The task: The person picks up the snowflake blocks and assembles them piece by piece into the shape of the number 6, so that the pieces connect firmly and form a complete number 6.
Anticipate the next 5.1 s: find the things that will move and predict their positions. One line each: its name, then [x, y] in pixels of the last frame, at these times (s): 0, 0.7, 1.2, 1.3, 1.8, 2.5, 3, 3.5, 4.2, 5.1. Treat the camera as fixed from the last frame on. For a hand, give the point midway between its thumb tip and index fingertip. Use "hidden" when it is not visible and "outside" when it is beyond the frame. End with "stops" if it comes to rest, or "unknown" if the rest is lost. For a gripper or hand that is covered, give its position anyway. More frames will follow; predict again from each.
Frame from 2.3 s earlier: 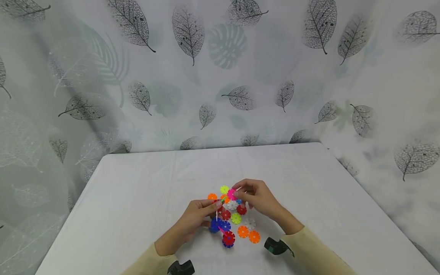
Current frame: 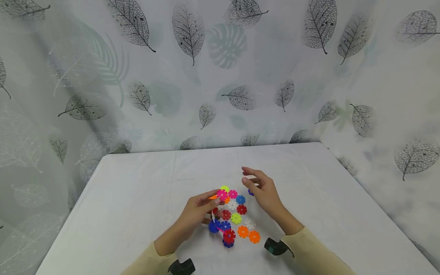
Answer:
red snowflake block: [241, 209] [241, 209] [241, 209] [241, 209] [244, 209] [233, 195] [232, 196] [230, 196] [229, 197] [228, 200]
left hand: [221, 195] [217, 192] [218, 193] [218, 194] [218, 194] [221, 195] [222, 196] [223, 198] [224, 200] [224, 205]
right hand: [244, 174] [249, 185] [244, 208] [244, 209] [247, 210] [237, 198] [236, 198] [234, 199] [233, 200] [232, 203]

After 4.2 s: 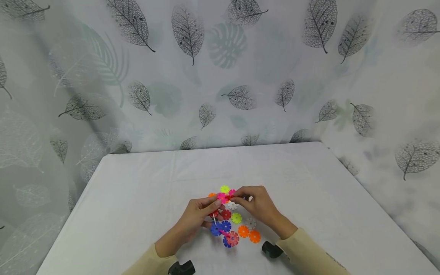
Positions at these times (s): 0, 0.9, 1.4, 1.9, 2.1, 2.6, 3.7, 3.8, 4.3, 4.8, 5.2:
multicolored snowflake block chain: [214, 219] [212, 225] [212, 227] [213, 229] [213, 229] [214, 230] stops
pink snowflake block: [222, 198] [220, 201] [217, 203] [215, 206] stops
red snowflake block: [229, 197] [227, 199] [224, 201] [222, 203] stops
light blue snowflake block: [241, 199] [241, 199] [241, 199] [241, 199] [241, 199] [241, 199] [232, 202] [232, 201] [231, 201] [230, 202] [229, 204]
left hand: [224, 200] [224, 205] [222, 206] [223, 211] [222, 210] [224, 207] stops
right hand: [233, 200] [232, 203] [233, 197] [245, 181] [246, 185] [243, 199] [235, 201] [234, 200] [233, 199] [233, 201] [232, 203]

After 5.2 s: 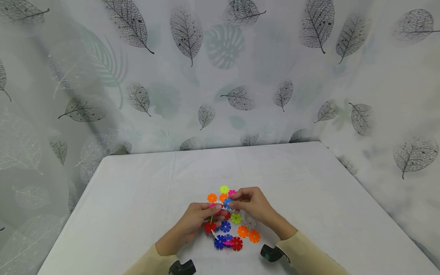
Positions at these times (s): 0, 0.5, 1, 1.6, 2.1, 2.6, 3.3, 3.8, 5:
multicolored snowflake block chain: [213, 233] [214, 234] [213, 233] [210, 231] [211, 232] [211, 233] [218, 238] stops
pink snowflake block: [212, 206] [215, 216] [214, 215] hidden hidden hidden [215, 220] stops
white snowflake block: [250, 223] [250, 223] [250, 223] [250, 223] [249, 222] [249, 217] [235, 205] stops
left hand: [225, 207] [225, 204] [223, 201] [219, 201] [220, 201] [220, 201] [225, 205] stops
right hand: [231, 203] [231, 201] [242, 188] [251, 199] [251, 222] [250, 216] [240, 208] [238, 208] [236, 207]

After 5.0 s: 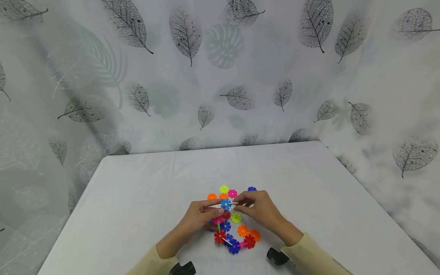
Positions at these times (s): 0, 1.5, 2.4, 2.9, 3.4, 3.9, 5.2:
light blue snowflake block: [225, 205] [220, 206] [221, 206] [223, 207] [223, 208] [219, 207] [217, 207]
white snowflake block: [234, 203] [228, 205] [229, 205] [232, 204] [231, 205] [228, 204] [225, 206]
dark blue snowflake block: [252, 189] [252, 191] [251, 195] [243, 202] [239, 202] [236, 202] [231, 204]
left hand: [225, 205] [222, 214] [223, 212] [225, 212] [226, 215] [228, 212] [228, 207]
right hand: [236, 206] [256, 186] [254, 195] [245, 200] [242, 200] [238, 200] [233, 202]

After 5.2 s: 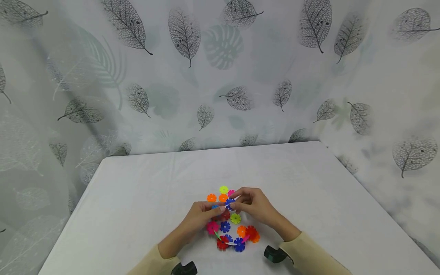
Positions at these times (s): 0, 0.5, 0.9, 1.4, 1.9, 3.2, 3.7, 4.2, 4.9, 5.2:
multicolored snowflake block chain: [223, 243] [212, 247] [211, 248] [211, 246] [212, 246] [213, 248] [212, 248] [213, 249] [216, 251] [217, 251]
light blue snowflake block: [216, 208] [213, 214] [212, 212] [211, 208] [210, 208] [210, 219] stops
yellow-green snowflake block: [236, 218] [236, 218] [236, 218] [236, 218] [236, 218] [234, 208] stops
right hand: [232, 202] [232, 206] [233, 195] [241, 187] [238, 207] stops

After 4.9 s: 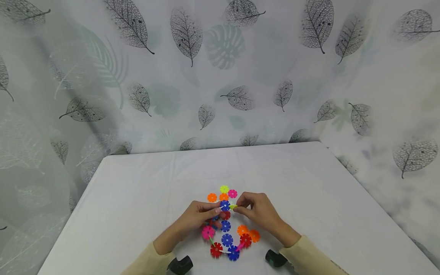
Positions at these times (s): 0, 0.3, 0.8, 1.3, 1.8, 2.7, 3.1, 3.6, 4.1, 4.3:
orange snowflake block: [254, 236] [254, 236] [254, 236] [254, 236] [254, 236] [254, 236] [255, 227] [248, 212] [238, 206] [237, 206]
left hand: [224, 208] [225, 209] [224, 206] [223, 204] [221, 203] [221, 202] [219, 199] [223, 202] stops
right hand: [237, 209] [237, 209] [237, 209] [242, 190] [257, 191] [255, 233] [257, 228] [250, 211] [240, 206] [239, 205]

